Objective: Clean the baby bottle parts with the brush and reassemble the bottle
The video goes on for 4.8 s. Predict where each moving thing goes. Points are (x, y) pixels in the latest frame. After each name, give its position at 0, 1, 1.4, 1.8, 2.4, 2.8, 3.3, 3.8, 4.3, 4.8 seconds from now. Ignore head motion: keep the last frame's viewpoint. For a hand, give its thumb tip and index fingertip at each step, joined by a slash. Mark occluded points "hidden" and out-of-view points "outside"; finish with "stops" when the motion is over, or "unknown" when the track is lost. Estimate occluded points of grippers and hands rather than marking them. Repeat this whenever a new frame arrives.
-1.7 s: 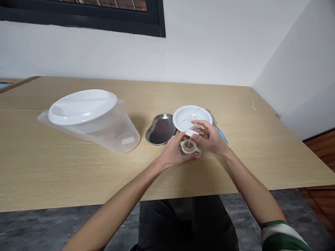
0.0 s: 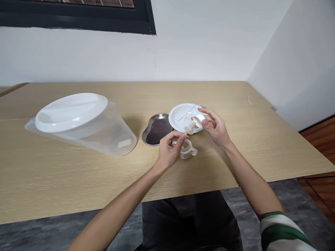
white screw collar ring: (197, 122) (192, 130) (192, 130) (191, 131) (193, 134) (193, 133) (202, 120) (201, 120) (197, 124) (183, 119)
right hand: (202, 122)/(196, 111) (188, 137)/(184, 128) (190, 137)/(184, 128) (190, 136)/(184, 128) (191, 133)/(187, 129) (193, 130)/(189, 127) (198, 119)/(198, 114) (195, 122)/(199, 116) (192, 124)/(193, 122) (190, 131)/(186, 127)

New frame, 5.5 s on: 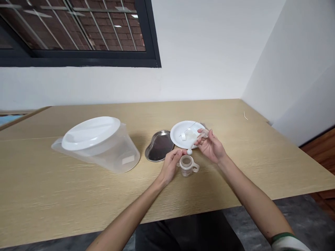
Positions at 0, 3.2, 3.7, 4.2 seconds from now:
baby bottle with white handles: (186, 166) (187, 164) (187, 164) (187, 157)
silicone nipple with weighted straw: (199, 137) (192, 135) stops
left hand: (183, 150)/(188, 155) (191, 175)/(190, 157) (189, 178)/(190, 159) (190, 168)/(187, 151)

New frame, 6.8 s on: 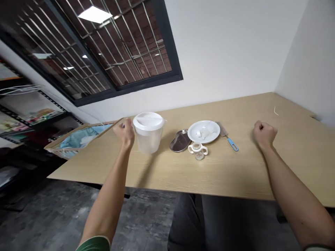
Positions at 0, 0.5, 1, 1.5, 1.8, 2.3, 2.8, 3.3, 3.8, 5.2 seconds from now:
clear pitcher with white lid: (149, 132) (188, 121) (183, 116) (199, 118) (186, 115) (199, 118) (186, 121) (197, 117) (179, 123) (186, 132)
left hand: (132, 114)/(130, 125) (198, 105)/(190, 109) (199, 105)/(191, 107) (214, 104)/(205, 107) (199, 100)/(192, 103) (215, 104)/(207, 107) (197, 107)/(190, 110) (209, 102)/(202, 105) (175, 101)/(165, 112) (194, 123)/(189, 119)
right hand: (259, 124)/(260, 131) (253, 123)/(253, 130) (252, 122)/(252, 129) (253, 122)/(252, 129) (253, 122)/(253, 129) (251, 122)/(251, 129) (250, 122)/(250, 128) (252, 122)/(251, 128) (250, 123)/(250, 129) (248, 123)/(248, 128)

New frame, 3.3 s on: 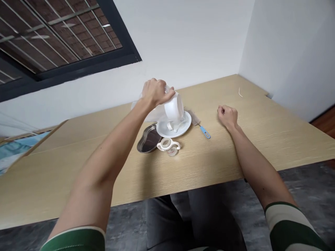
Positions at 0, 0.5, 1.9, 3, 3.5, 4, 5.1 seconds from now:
clear pitcher with white lid: (162, 109) (133, 123) (145, 133) hidden hidden (90, 148) (90, 148)
bottle brush with blue handle: (199, 125) (199, 125) (199, 125) (199, 125) (199, 125) (199, 124) (205, 103)
left hand: (171, 89)/(164, 94) (111, 93)/(106, 110) (148, 122)/(145, 117) unknown
right hand: (220, 107)/(220, 114) (219, 109)/(219, 115) (217, 109)/(217, 114) (218, 108)/(217, 109) (203, 120)/(209, 123) (199, 129)/(201, 127) (207, 110)/(210, 110)

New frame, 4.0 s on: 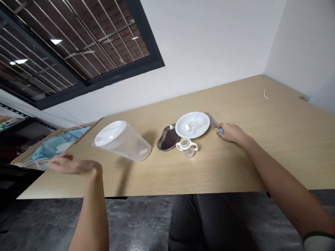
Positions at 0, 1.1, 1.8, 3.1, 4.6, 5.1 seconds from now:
bottle brush with blue handle: (217, 126) (226, 105) (208, 112) (210, 113) (209, 118) (211, 115)
clear plastic bottle cap: (193, 124) (193, 124) (175, 119) (172, 124) (172, 127) (173, 124)
left hand: (59, 152)/(90, 145) (196, 123)/(191, 124) (181, 121)/(175, 115) (177, 127)/(170, 121) stops
right hand: (218, 131)/(220, 129) (228, 111)/(231, 112) (216, 119)/(215, 120) (216, 123)/(215, 122) stops

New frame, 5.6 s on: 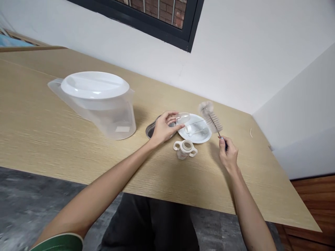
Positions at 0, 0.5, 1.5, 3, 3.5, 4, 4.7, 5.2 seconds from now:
bottle brush with blue handle: (217, 129) (210, 133) (210, 131) (208, 130) (208, 130) (213, 127) stops
left hand: (185, 127)/(178, 115) (183, 119)/(180, 117) (185, 126)/(181, 115) (180, 117)/(179, 110) (180, 119)/(177, 108) (183, 122)/(179, 114) (179, 114)/(182, 119) (180, 117)/(180, 117)

